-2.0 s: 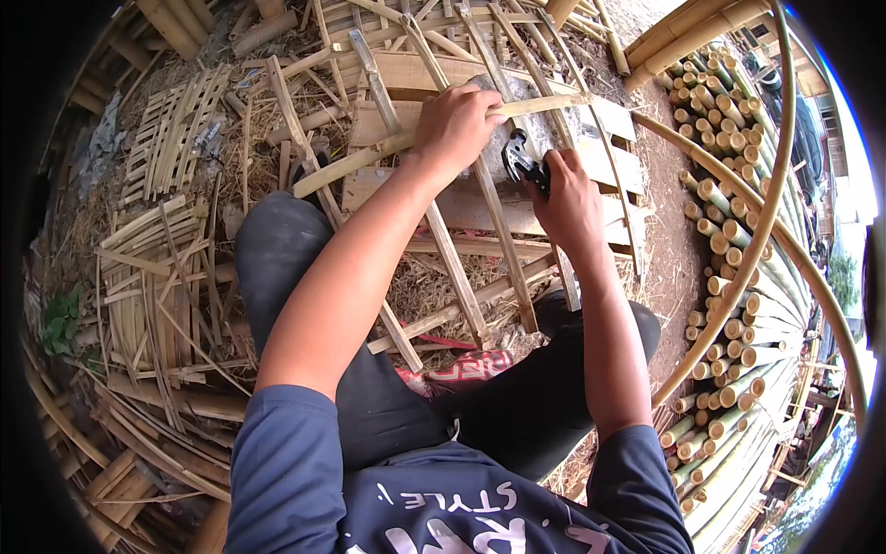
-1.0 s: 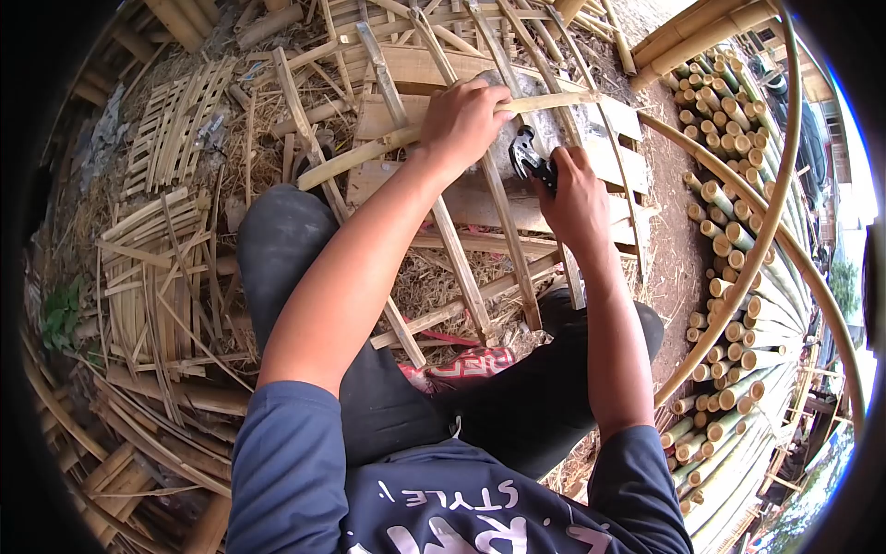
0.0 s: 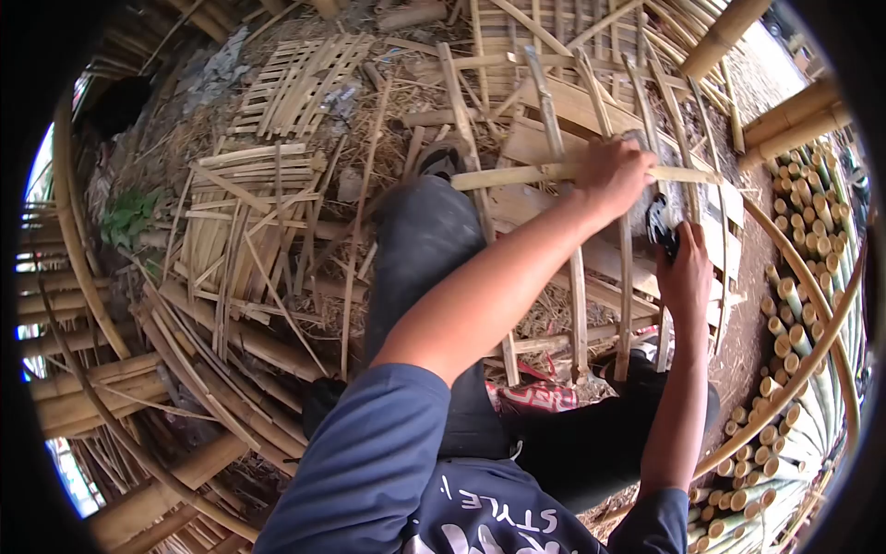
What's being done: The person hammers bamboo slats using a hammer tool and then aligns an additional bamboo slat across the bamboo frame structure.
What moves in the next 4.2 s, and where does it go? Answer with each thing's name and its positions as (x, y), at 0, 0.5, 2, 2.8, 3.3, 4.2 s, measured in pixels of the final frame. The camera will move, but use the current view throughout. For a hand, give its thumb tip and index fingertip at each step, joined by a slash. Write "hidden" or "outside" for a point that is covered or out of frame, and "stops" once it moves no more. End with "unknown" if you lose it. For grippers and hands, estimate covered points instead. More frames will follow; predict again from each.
black claw hammer: (663, 226) (664, 227) (660, 227) (662, 228) (660, 227) (704, 213)
left hand: (650, 178)/(647, 169) (648, 177)/(646, 171) (657, 171)/(657, 149) (497, 104)/(456, 75) (494, 112)/(432, 87) (504, 127)/(455, 96)
right hand: (660, 246)/(678, 230) (666, 246)/(682, 222) (660, 247)/(676, 236) (658, 246)/(675, 235) (662, 250)/(676, 233) (699, 226)/(711, 218)

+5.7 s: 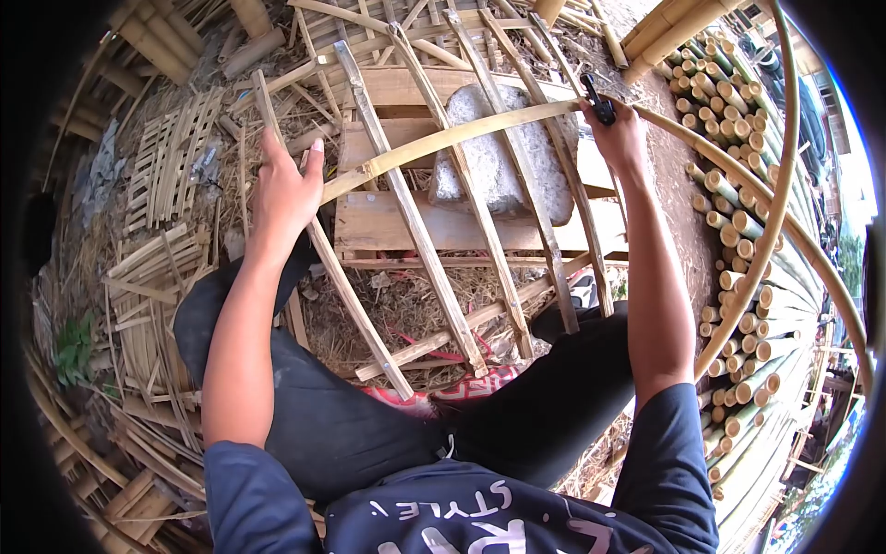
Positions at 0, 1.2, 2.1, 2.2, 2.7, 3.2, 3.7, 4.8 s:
bamboo slat frame: (461, 163) (469, 170) (470, 170) stops

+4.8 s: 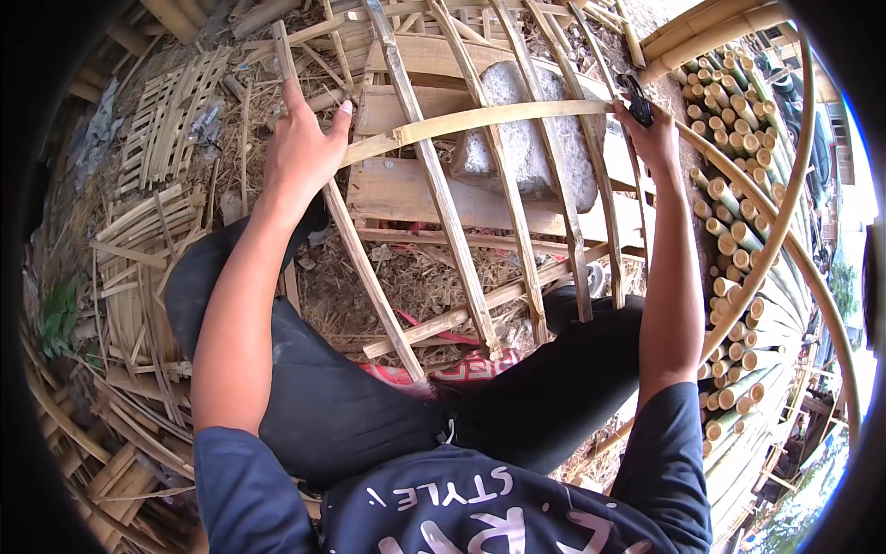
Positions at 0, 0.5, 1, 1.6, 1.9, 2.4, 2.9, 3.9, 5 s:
black claw hammer: (637, 104) (642, 105) (650, 109) (652, 111) (656, 115) (681, 144) (677, 156) (676, 166) (678, 164)
bamboo slat frame: (496, 152) (499, 148) (504, 153) (512, 151) (518, 151) (549, 160) stops
left hand: (344, 105)/(288, 80) (349, 100)/(291, 73) (362, 95)/(298, 76) (362, 88)/(299, 65) (369, 85)/(307, 62) (420, 77)/(359, 41) (433, 77)/(379, 34) (437, 76)/(381, 36) (447, 74)/(394, 28)
right hand: (615, 105)/(624, 106) (618, 107)/(626, 107) (626, 109)/(634, 111) (630, 113)/(638, 118) (635, 119)/(643, 124) (660, 144)/(664, 147) (659, 154)/(659, 157) (664, 153)/(657, 165) (662, 150)/(657, 165)

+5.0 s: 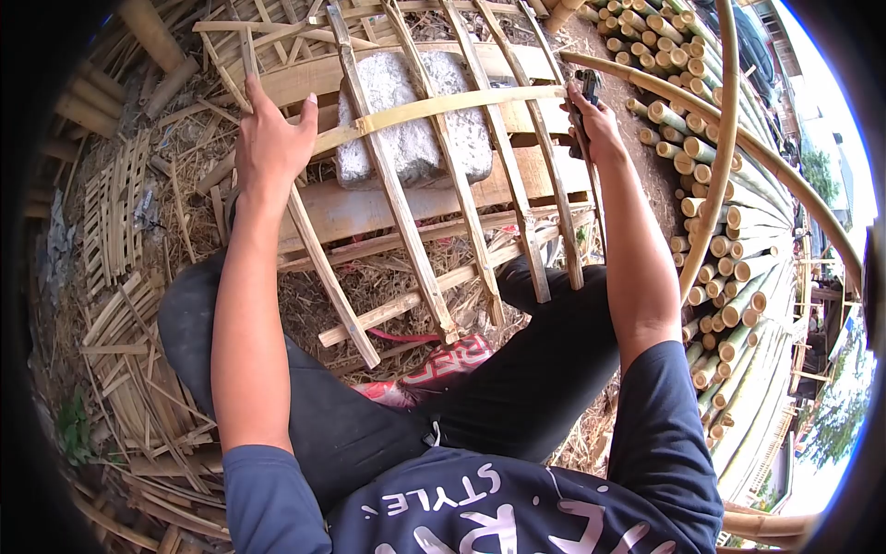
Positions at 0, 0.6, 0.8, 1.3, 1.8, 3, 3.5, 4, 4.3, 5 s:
black claw hammer: (588, 94) (587, 95) (586, 96) (584, 99) (583, 101) (581, 110) (579, 111) (582, 112) stops
left hand: (308, 96)/(250, 74) (307, 97)/(250, 78) (308, 98)/(251, 76) (266, 85)/(240, 96) (225, 100)/(263, 106) (289, 88)/(274, 110) (291, 85)/(234, 96) (298, 82)/(241, 72) (305, 79)/(250, 71) (304, 85)/(240, 87)

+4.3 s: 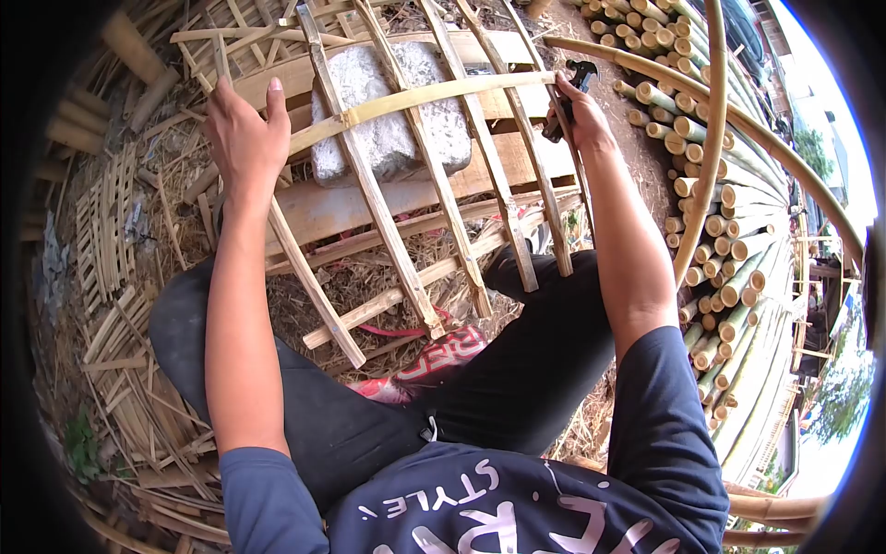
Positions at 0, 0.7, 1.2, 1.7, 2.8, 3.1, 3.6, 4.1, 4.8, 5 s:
left hand: (277, 81)/(222, 78) (277, 86)/(215, 94) (237, 94)/(216, 102) (164, 107)/(195, 106) (240, 99)/(235, 118) (240, 100)/(237, 119) (239, 102)/(240, 121) (249, 99)/(241, 116) (254, 98)/(231, 113) (253, 97)/(229, 113)

